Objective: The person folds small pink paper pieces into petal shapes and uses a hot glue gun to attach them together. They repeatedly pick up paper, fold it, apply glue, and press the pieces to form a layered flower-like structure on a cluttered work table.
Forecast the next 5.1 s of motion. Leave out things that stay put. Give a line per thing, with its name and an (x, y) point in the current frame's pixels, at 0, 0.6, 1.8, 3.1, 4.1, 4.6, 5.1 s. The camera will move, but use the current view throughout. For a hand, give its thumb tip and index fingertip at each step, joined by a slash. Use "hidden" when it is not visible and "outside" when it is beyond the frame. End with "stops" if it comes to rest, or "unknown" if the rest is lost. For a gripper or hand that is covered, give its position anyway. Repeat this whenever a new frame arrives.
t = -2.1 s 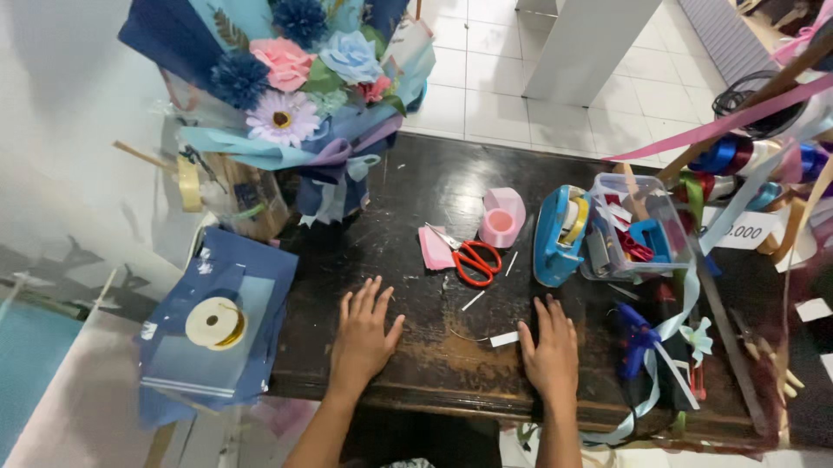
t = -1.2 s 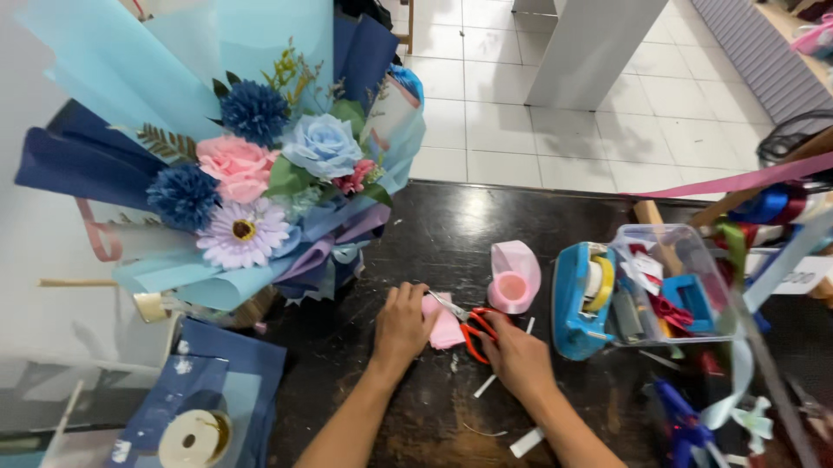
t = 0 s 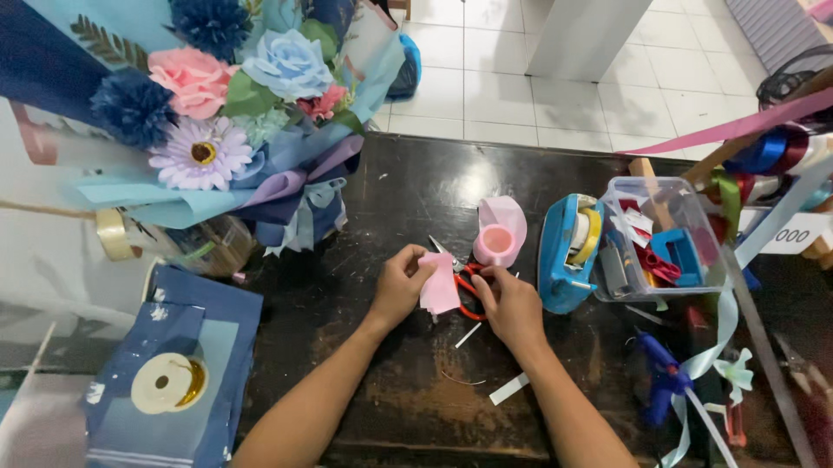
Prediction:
red-handled scissors: (465, 278) (445, 275) (445, 275) (445, 275) (481, 264) (488, 263) (488, 263)
stack of pink paper pieces: (439, 283) (458, 283) (453, 290) (411, 264) (446, 294) (454, 306) (464, 307)
left hand: (434, 264)/(431, 260) (465, 275)/(478, 280) (458, 285)/(454, 289) (425, 260)/(416, 252) (450, 288)/(439, 273) (447, 293)/(439, 286) (475, 302)/(469, 274)
right hand: (471, 281)/(481, 277) (466, 281)/(464, 288) (460, 283)/(468, 285) (480, 278)/(479, 271) (476, 280)/(470, 269) (479, 283)/(477, 275) (470, 286)/(475, 277)

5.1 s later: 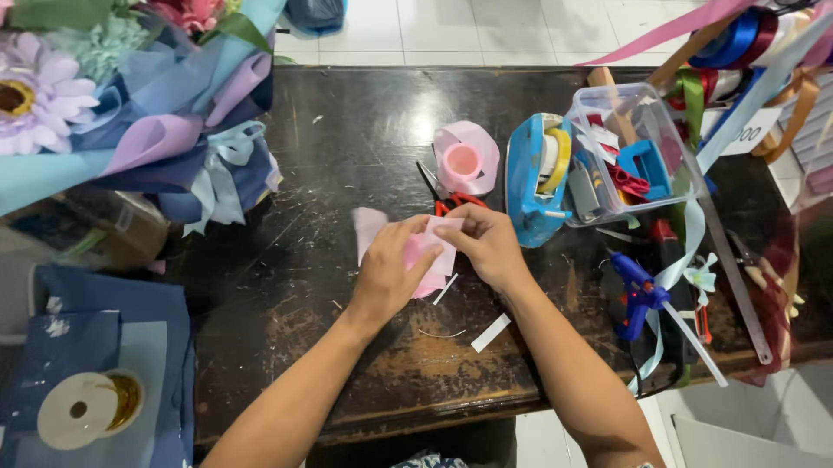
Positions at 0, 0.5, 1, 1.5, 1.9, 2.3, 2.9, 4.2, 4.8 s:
red-handled scissors: (446, 200) (446, 200) (446, 200) (446, 200) (446, 200) (446, 200) (449, 213) (437, 235) (437, 235)
stack of pink paper pieces: (429, 257) (416, 260) (417, 259) (417, 283) (427, 270) (430, 265) (426, 262) (417, 263) (418, 265)
single pink paper piece: (370, 227) (302, 235) (328, 247) (439, 272) (422, 249) hidden hidden hidden hidden
left hand: (442, 250)/(430, 219) (359, 242)/(351, 219) (330, 245)/(312, 219) (444, 267)/(442, 254) (428, 253)/(427, 221) (426, 268)/(429, 218) (430, 267)/(417, 262) (410, 258)/(401, 223) (412, 255)/(409, 238)
right hand: (433, 232)/(437, 222) (433, 248)/(426, 232) (434, 252)/(430, 231) (427, 257)/(429, 233) (435, 262)/(434, 233) (453, 267)/(453, 253) (461, 239)/(474, 231) (492, 279)/(495, 271) (630, 330)/(629, 344)

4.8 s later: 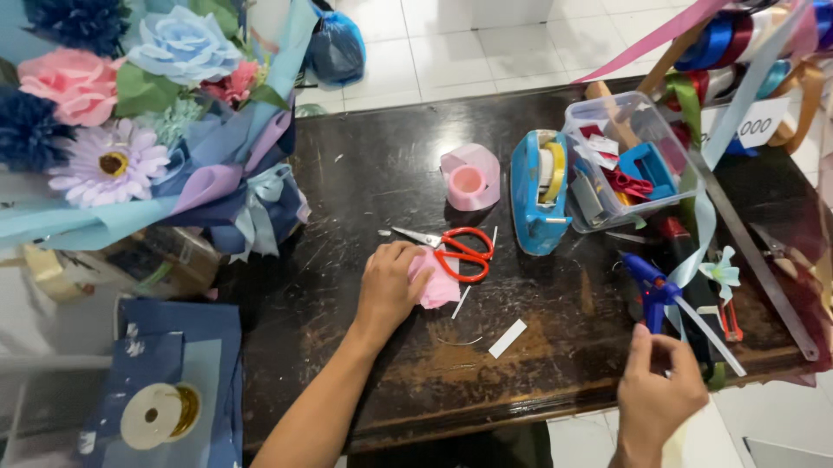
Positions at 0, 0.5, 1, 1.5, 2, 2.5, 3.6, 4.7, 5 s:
single pink paper piece: hidden hidden hidden hidden (417, 252) (403, 249) (402, 239) stops
blue hot glue gun: (653, 289) (651, 294) (621, 279) (484, 200) (497, 215) (485, 222) (495, 214) (500, 214) (493, 226)
left hand: (429, 270)/(425, 255) (426, 272)/(417, 234) (422, 263)/(417, 253) (416, 252)/(414, 253) (401, 240)/(400, 239) (397, 242)/(382, 226) (405, 243)/(407, 230) (410, 241)/(405, 224) (416, 244)/(410, 227)
right hand: (646, 326)/(647, 341) (634, 307)/(654, 315) (591, 301)/(586, 290) (468, 221)/(466, 224) (482, 232)/(478, 228) (473, 242)/(470, 237) (480, 225)/(472, 231) (487, 222)/(475, 237) (478, 236)/(477, 254)

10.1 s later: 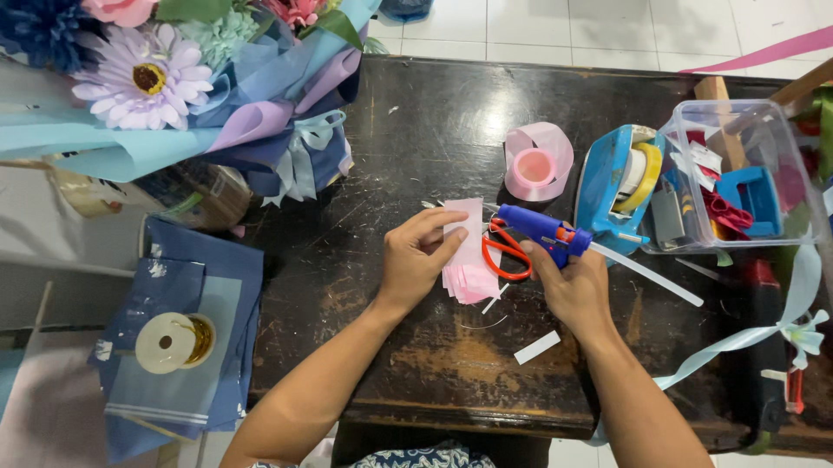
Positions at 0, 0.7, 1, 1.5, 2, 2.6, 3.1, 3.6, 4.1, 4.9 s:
single pink paper piece: (463, 229) (466, 229) (466, 230) (466, 230) (466, 231) (441, 199) (437, 197) (437, 197) (448, 206) (451, 206)
blue hot glue gun: (544, 233) (546, 231) (545, 231) (546, 231) (547, 231) (541, 235) (530, 239) (530, 238) (559, 226) (525, 220)
left hand: (464, 233)/(465, 217) (465, 234)/(467, 220) (464, 235)/(466, 220) (463, 234)/(466, 220) (465, 235)/(466, 221) (441, 220)/(432, 189) (439, 219)/(428, 187) (439, 220)/(428, 188) (448, 225)/(441, 194) (452, 226)/(443, 194)
right hand: (523, 239)/(533, 255) (526, 242)/(534, 263) (523, 241)/(532, 263) (524, 241)/(535, 271) (523, 241)/(535, 270) (522, 247)/(531, 273) (515, 255)/(533, 287) (512, 251)/(532, 285) (536, 235)/(540, 257) (514, 232)/(533, 223)

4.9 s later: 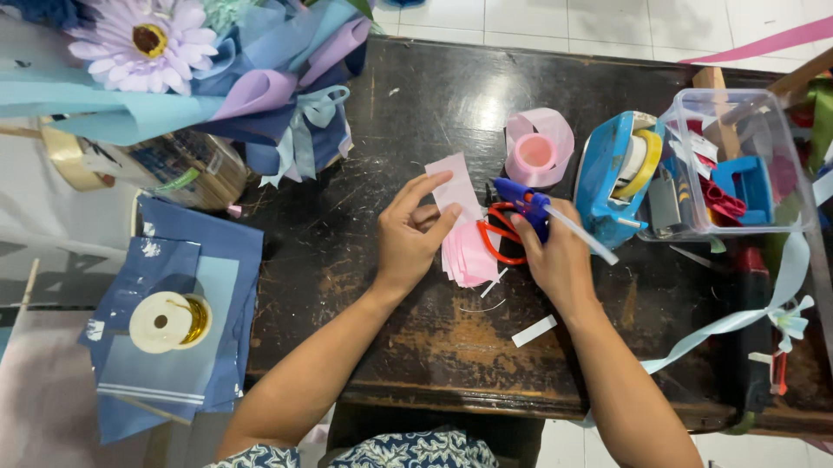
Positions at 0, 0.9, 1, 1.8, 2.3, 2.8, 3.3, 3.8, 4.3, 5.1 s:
single pink paper piece: (454, 189) (476, 217) (477, 219) (497, 254) (493, 253) (486, 254) (490, 257) (492, 253) (498, 259) (478, 240)
left hand: (454, 208)/(446, 176) (472, 225)/(474, 203) (474, 227)/(476, 204) (489, 247)/(492, 227) (481, 239)/(489, 220) (491, 247)/(490, 223) (493, 248)/(496, 228) (495, 250)/(477, 216) (500, 256)/(501, 244) (482, 227)/(482, 222)
right hand: (514, 218)/(533, 209) (519, 247)/(524, 257) (513, 254)/(515, 253) (515, 241)/(524, 241) (513, 242)/(511, 244) (506, 249)/(500, 245) (500, 245)/(506, 237) (506, 243)/(511, 241) (508, 242)/(509, 242) (497, 255)/(496, 241)

